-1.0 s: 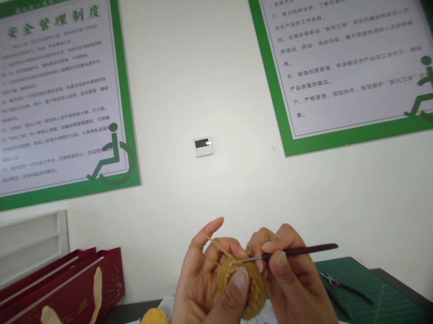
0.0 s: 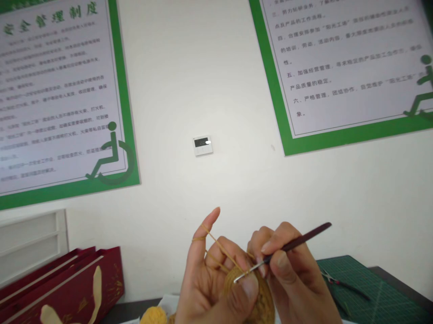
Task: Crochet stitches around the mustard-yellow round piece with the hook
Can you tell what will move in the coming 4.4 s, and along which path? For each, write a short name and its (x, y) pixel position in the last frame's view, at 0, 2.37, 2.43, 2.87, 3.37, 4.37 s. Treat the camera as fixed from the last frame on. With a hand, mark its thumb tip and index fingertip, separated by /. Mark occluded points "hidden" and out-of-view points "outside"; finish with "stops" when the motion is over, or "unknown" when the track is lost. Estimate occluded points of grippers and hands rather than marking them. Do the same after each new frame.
crochet hook with maroon handle: (283, 250) (273, 253) (274, 253) (269, 251) (275, 282) (272, 272)
left hand: (254, 273)/(216, 210) (273, 289)/(208, 210) (274, 291)/(206, 210) (258, 280)/(212, 211) (259, 276)/(226, 220) (259, 273)/(225, 216)
right hand: (280, 252)/(269, 260) (261, 232)/(270, 265) (261, 233)/(271, 266) (259, 230)/(271, 270) (265, 275)/(255, 291) (261, 280)/(260, 286)

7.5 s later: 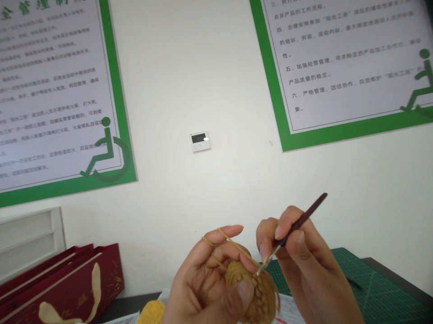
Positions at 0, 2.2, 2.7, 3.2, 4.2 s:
crochet hook with maroon handle: (292, 232) (270, 234) (285, 235) (276, 241) (298, 260)
mustard-yellow round crochet piece: (253, 292) hidden hidden (235, 278) (238, 277)
right hand: (297, 230)/(281, 244) (271, 219)/(269, 250) (282, 222)/(276, 253) (260, 247)/(256, 247) (269, 259)/(268, 257)

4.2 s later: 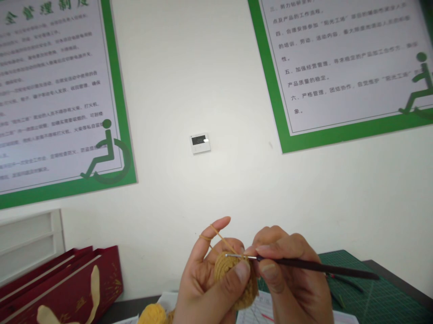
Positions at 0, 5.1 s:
crochet hook with maroon handle: (294, 263) (266, 245)
mustard-yellow round crochet piece: (236, 280) (249, 280)
right hand: (266, 262)/(266, 260) (268, 235)/(263, 256)

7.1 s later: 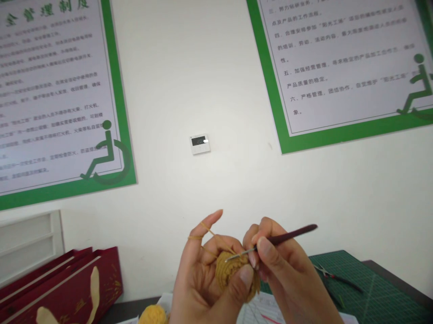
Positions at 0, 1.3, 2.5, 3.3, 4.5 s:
crochet hook with maroon handle: (273, 241) (291, 289) (314, 283) (316, 274) (295, 239)
mustard-yellow round crochet piece: (237, 275) (244, 277) (257, 300) (258, 299) (253, 301)
left hand: (252, 263)/(219, 213) (252, 265)/(201, 210) (256, 293)/(241, 221) (258, 300)/(245, 223) (255, 296)/(242, 232)
right hand: (259, 235)/(259, 256) (257, 269)/(258, 267) (293, 281)/(289, 274) (291, 271)/(281, 265) (302, 243)/(286, 251)

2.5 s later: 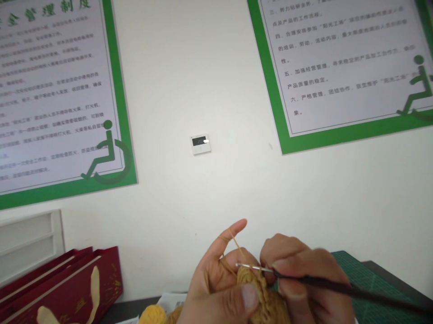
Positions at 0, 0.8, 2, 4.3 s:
crochet hook with maroon handle: (318, 283) (320, 273) (298, 239) (269, 242)
left hand: (260, 292)/(243, 221) (263, 299)/(248, 223) (260, 295)/(245, 232) unknown
right hand: (297, 280)/(294, 274) (295, 271)/(285, 265) (306, 243)/(289, 251) (265, 227)/(267, 260)

